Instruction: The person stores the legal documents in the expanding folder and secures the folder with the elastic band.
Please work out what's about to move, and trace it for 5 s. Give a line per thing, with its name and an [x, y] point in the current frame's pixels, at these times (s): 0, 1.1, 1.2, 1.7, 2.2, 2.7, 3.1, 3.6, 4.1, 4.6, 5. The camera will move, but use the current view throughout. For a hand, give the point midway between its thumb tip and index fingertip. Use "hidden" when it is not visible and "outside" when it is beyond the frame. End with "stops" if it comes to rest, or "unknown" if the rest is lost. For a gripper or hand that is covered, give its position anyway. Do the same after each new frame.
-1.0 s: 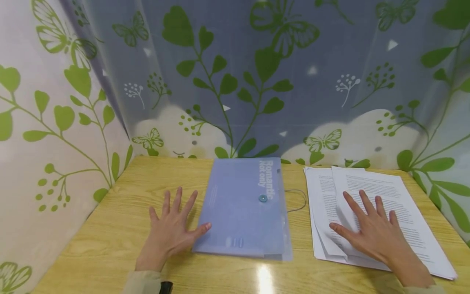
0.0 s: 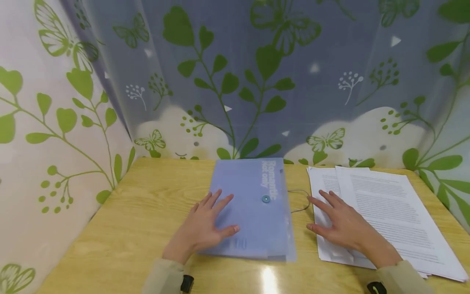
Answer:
translucent blue expanding folder: [248, 207] [248, 207] [248, 207] [248, 207] [248, 207] [248, 199] [249, 195] [244, 191] [244, 182] [244, 175] [243, 175]
left hand: [235, 207] [264, 216] [267, 217] [278, 224] [282, 226] [283, 222] [280, 215] [270, 210] [265, 200] [253, 193] [251, 194]
right hand: [304, 208] [289, 203] [288, 202] [285, 198] [284, 199] [285, 199] [285, 199] [284, 200] [284, 200] [284, 201] [296, 199]

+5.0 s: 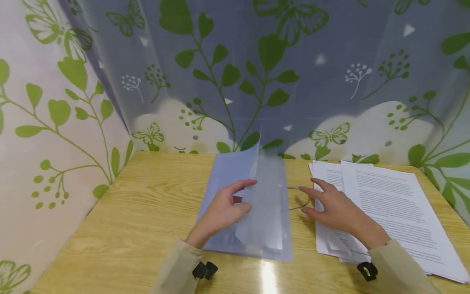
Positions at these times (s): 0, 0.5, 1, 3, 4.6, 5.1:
right hand: [298, 197] [320, 194] [350, 199] unknown

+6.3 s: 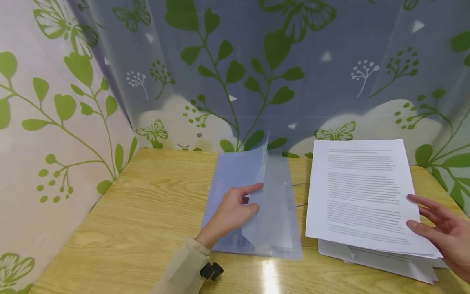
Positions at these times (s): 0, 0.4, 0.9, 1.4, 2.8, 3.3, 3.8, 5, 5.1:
bunch of printed white documents: [363, 193] [352, 190] [342, 189] [327, 190] [313, 189] [306, 191] [305, 192] [290, 190] [289, 190]
right hand: [398, 204] [388, 204] [377, 203] [363, 200] [345, 196] [337, 194] [338, 192] [320, 184] [319, 184]

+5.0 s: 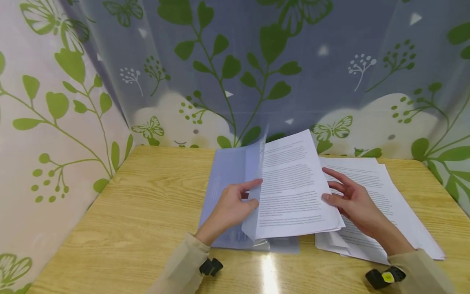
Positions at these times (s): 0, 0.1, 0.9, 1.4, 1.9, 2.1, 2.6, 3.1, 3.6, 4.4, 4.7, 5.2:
bunch of printed white documents: [287, 186] [286, 186] [281, 186] [278, 186] [275, 186] [273, 186] [270, 187] [267, 189] [266, 189] [267, 190] [265, 190] [263, 191]
right hand: [317, 180] [316, 180] [309, 180] [306, 180] [302, 181] [299, 181] [294, 182] [287, 183] [284, 183] [290, 191] [287, 192] [280, 194]

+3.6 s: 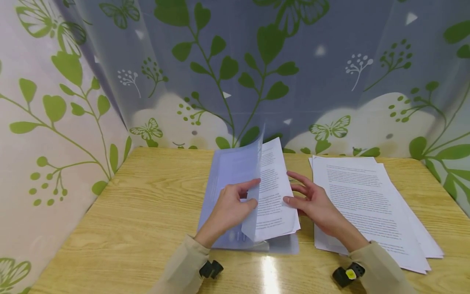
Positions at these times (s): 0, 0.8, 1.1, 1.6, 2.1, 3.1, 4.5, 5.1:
right hand: [283, 183] [289, 191] [285, 192] [279, 194] [274, 196] [287, 198] [353, 195] [374, 199]

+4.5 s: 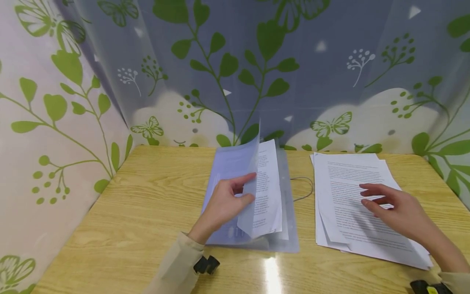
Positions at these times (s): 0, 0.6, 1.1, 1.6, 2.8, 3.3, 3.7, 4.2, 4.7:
bunch of printed white documents: [364, 204] [364, 204] [364, 204] [364, 204] [367, 204] [370, 206] [371, 208] [372, 195] [367, 185]
right hand: [354, 192] [375, 196] [392, 199] [396, 203] [390, 210] [393, 206] [399, 208] [403, 201] [404, 192]

